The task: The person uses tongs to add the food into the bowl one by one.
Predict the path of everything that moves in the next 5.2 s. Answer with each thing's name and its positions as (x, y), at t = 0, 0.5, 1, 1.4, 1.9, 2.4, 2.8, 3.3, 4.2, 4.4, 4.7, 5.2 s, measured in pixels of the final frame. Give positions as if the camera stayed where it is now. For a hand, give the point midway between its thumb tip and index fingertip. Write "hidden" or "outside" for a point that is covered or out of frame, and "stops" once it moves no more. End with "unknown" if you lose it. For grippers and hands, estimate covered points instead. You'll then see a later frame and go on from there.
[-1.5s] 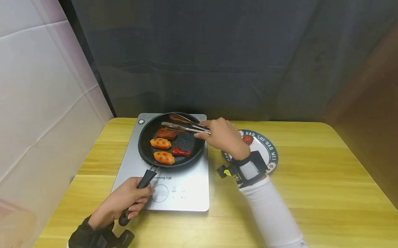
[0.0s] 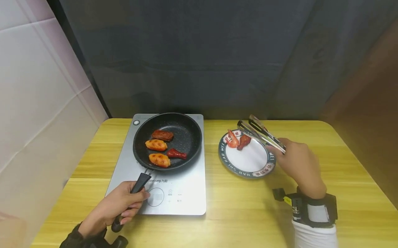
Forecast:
metal tongs: (264, 136) (268, 146) (259, 146) (259, 145) (262, 142) (246, 139) (216, 139) (202, 142) (197, 142) (196, 143) (196, 141) (199, 135)
orange-brown chicken drumstick: (244, 141) (244, 141) (244, 141) (243, 142) (245, 133) (225, 128) (195, 130) (180, 139) (178, 144) stops
right hand: (276, 145) (280, 157) (272, 160) (273, 159) (275, 152) (262, 148) (236, 147) (221, 151) (215, 150) (213, 149) (213, 147) (216, 143)

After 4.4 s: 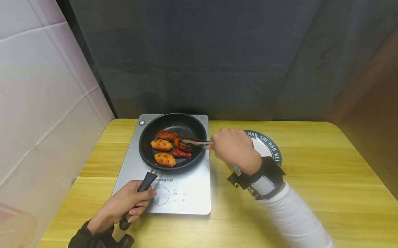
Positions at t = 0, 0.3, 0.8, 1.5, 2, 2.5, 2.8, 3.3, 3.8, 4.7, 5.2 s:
metal tongs: (201, 143) (201, 141) (204, 135) (202, 134) (200, 139) (207, 130) (233, 133) (257, 138) (255, 140) (257, 141) (253, 134)
right hand: (218, 149) (218, 147) (221, 143) (217, 142) (216, 145) (228, 141) (248, 144) (269, 144) (268, 147) (270, 149) (268, 141)

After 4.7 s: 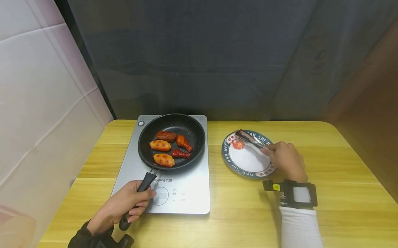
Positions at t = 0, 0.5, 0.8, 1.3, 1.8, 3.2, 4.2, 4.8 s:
metal tongs: (256, 141) (252, 134) (237, 126) (208, 123) (197, 123) (196, 118) (223, 130) (249, 138)
shrimp: (238, 142) (234, 134) (219, 127) (194, 129) (187, 130) (183, 130) stops
right hand: (268, 148) (266, 140) (253, 134) (226, 127) (214, 126) (211, 120) (241, 137) (268, 148)

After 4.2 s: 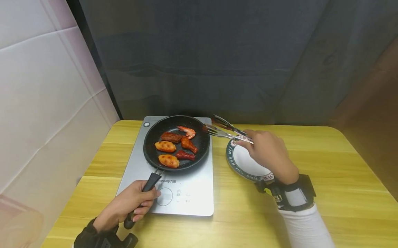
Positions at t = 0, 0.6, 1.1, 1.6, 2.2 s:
metal tongs: (228, 132) (254, 141) (267, 155) (269, 159) hidden
right hand: (246, 140) (273, 152) (285, 168) (287, 174) unknown

